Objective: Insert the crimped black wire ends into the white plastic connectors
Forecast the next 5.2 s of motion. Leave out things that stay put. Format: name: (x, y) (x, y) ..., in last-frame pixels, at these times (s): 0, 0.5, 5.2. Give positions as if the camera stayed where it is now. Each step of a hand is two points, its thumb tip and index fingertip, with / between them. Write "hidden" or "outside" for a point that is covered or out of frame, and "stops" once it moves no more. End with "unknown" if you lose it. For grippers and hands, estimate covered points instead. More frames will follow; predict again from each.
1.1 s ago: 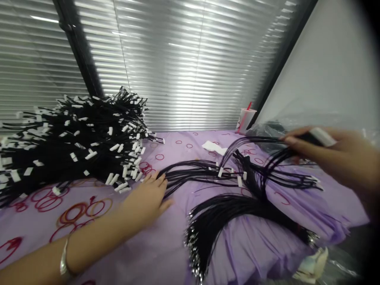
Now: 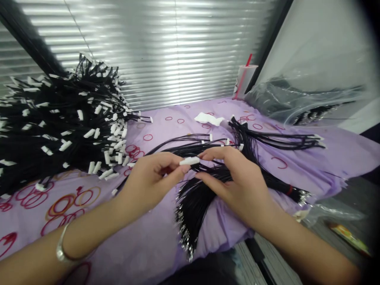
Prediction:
black wire harness with wide white connector: (199, 166) (185, 165) (293, 164)
bundle of black wires with crimped metal ends: (217, 176) (217, 176) (237, 199)
left hand: (189, 167)/(187, 176) (186, 155)/(186, 164) (151, 274)/(164, 221)
right hand: (199, 173)/(202, 162) (203, 167)/(199, 155) (246, 201)/(226, 192)

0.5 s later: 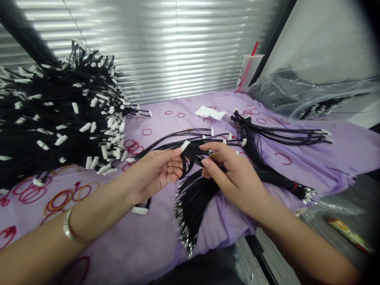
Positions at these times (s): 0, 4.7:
black wire harness with wide white connector: (185, 161) (300, 159)
bundle of black wires with crimped metal ends: (214, 182) (238, 195)
left hand: (186, 150)/(186, 159) (150, 269)/(163, 218)
right hand: (204, 163)/(200, 150) (248, 197)/(227, 188)

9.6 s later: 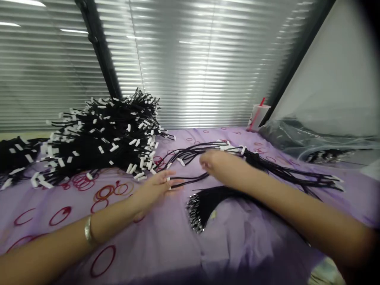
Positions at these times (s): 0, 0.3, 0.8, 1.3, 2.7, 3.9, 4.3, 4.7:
black wire harness with small white connector: (196, 178) (202, 176) (203, 174) (215, 172) (212, 177) (213, 171) (213, 172) (213, 174)
left hand: (177, 176)/(176, 172) (173, 185)/(169, 184) (170, 184)/(171, 180) (184, 196)/(185, 190) (188, 198)/(189, 193) (177, 184)/(177, 180) (181, 190)/(181, 186) (187, 195)/(186, 191)

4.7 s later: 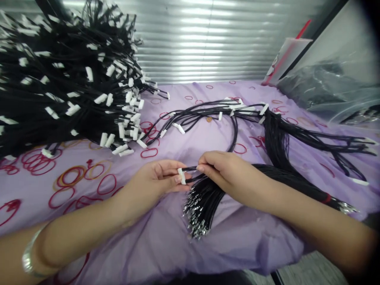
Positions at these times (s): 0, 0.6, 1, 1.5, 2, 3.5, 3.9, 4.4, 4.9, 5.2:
black wire harness with small white connector: (232, 146) (232, 146) (232, 148) (237, 133) (233, 148) (238, 147) (235, 155) (262, 148) (267, 141) (272, 153)
bundle of black wires with crimped metal ends: (264, 173) (264, 173) (264, 173) (264, 173) (264, 173) (264, 173) (264, 173) (264, 173) (237, 173) (262, 193)
left hand: (192, 177)/(189, 171) (191, 176)/(190, 170) (193, 178)/(194, 173) (192, 176)/(191, 169) (193, 176)/(194, 170) (197, 180)/(199, 174) (195, 179)/(193, 172) (214, 136)/(218, 131) (227, 130)/(234, 123) (241, 133)/(251, 127)
right hand: (199, 167)/(203, 175) (201, 168)/(203, 174) (198, 172)/(199, 175) (210, 156)/(200, 155) (199, 174)/(198, 170) (205, 173)/(211, 174) (274, 202)/(256, 192) (238, 184)/(213, 166) (256, 177)/(237, 167) (280, 193)/(261, 190)

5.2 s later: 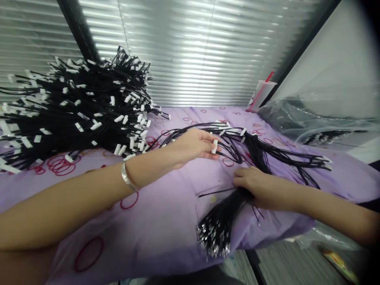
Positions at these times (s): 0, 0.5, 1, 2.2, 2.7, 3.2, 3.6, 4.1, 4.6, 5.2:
black wire harness with small white connector: (236, 161) (236, 163) (236, 134) (214, 156) (213, 157) (215, 165) (218, 159) (223, 160) (211, 158) (212, 158)
bundle of black wires with crimped metal ends: (240, 196) (258, 186) (247, 166) (190, 175) (196, 187) (202, 199) stops
left hand: (218, 147)/(223, 143) (216, 153)/(220, 148) (223, 125)/(230, 122) (173, 152)/(175, 147) (173, 154)/(175, 149) (184, 167)/(185, 163) (181, 167)/(184, 164) (185, 179)/(185, 173) (183, 179)/(185, 178) (183, 180)/(186, 178)
right hand: (252, 195)/(239, 194) (267, 183)/(250, 181) (249, 165)/(239, 164) (194, 182)/(197, 173) unknown

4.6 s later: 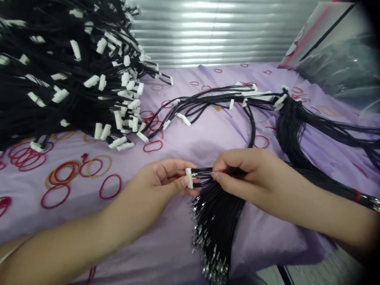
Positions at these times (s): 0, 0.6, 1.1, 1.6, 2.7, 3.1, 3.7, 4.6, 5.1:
black wire harness with small white connector: (252, 141) (254, 141) (254, 142) (254, 142) (254, 144) (254, 145) (254, 144) (253, 148) (250, 151)
right hand: (216, 177)/(218, 188) (218, 177)/(221, 188) (220, 180)/(222, 190) (220, 180)/(221, 191) (218, 181)/(220, 191) (218, 180)/(219, 189) (217, 183)/(219, 192) (208, 180)/(211, 190) (204, 185)/(206, 188)

